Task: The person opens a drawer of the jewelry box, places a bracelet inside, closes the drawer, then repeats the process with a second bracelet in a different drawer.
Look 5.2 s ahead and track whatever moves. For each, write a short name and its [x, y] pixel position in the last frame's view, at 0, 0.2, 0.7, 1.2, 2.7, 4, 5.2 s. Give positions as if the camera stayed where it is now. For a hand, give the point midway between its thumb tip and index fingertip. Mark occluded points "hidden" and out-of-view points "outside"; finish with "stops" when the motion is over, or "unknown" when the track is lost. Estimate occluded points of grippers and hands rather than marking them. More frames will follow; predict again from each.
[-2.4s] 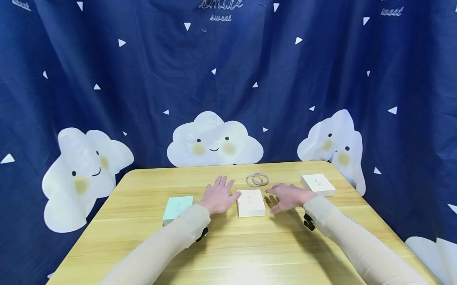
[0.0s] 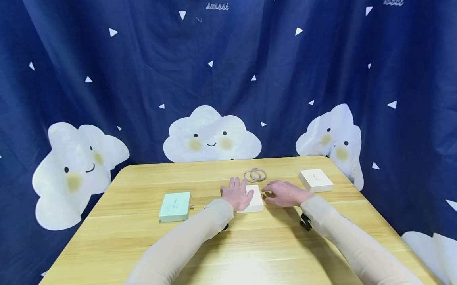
right hand: [263, 196] [261, 197] [260, 198] [261, 199] [264, 199] [269, 198] [278, 196]

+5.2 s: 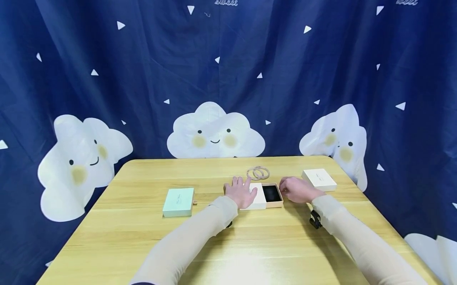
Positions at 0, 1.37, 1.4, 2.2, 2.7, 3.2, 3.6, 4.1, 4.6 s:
right hand: [282, 195] [270, 178] [269, 177] [259, 174] [256, 174] stops

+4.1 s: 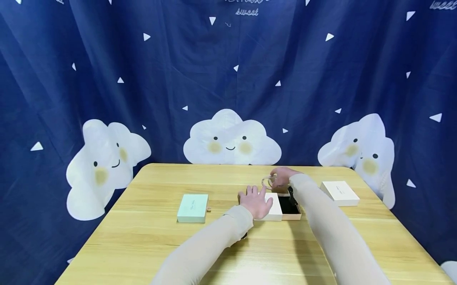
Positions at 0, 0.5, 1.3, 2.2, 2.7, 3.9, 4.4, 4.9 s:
silver bangle bracelet: [275, 181] [275, 181] [277, 180] [282, 187] [286, 192] [286, 201] stops
right hand: [272, 183] [271, 182] [274, 180] [278, 189] [284, 196] [286, 206] stops

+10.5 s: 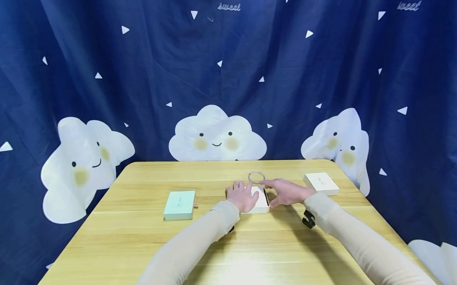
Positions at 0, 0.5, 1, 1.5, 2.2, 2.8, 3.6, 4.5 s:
white jewelry box with sliding drawer: [256, 200] [255, 200] [255, 200] [255, 200] [255, 200] [254, 201] [254, 200] [241, 198]
left hand: [254, 186] [254, 186] [254, 186] [254, 187] [256, 190] [251, 198] [250, 198] [237, 196]
right hand: [263, 196] [262, 195] [262, 195] [263, 195] [260, 196] [256, 197] [256, 197] [243, 195]

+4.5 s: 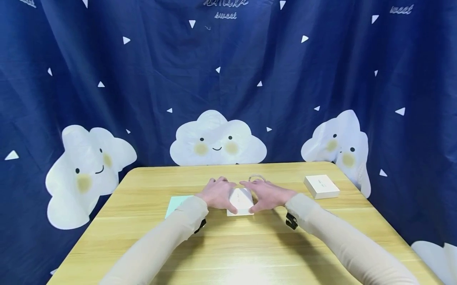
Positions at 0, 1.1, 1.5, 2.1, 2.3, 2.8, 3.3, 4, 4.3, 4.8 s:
white jewelry box with sliding drawer: [241, 201] [218, 205] stops
left hand: [237, 199] [214, 203] [212, 205] [212, 206] [213, 206] [221, 192] [222, 190] stops
right hand: [243, 198] [221, 201] [218, 203] [218, 205] [219, 205] [229, 204] [242, 200] [250, 200] [253, 198] [266, 194]

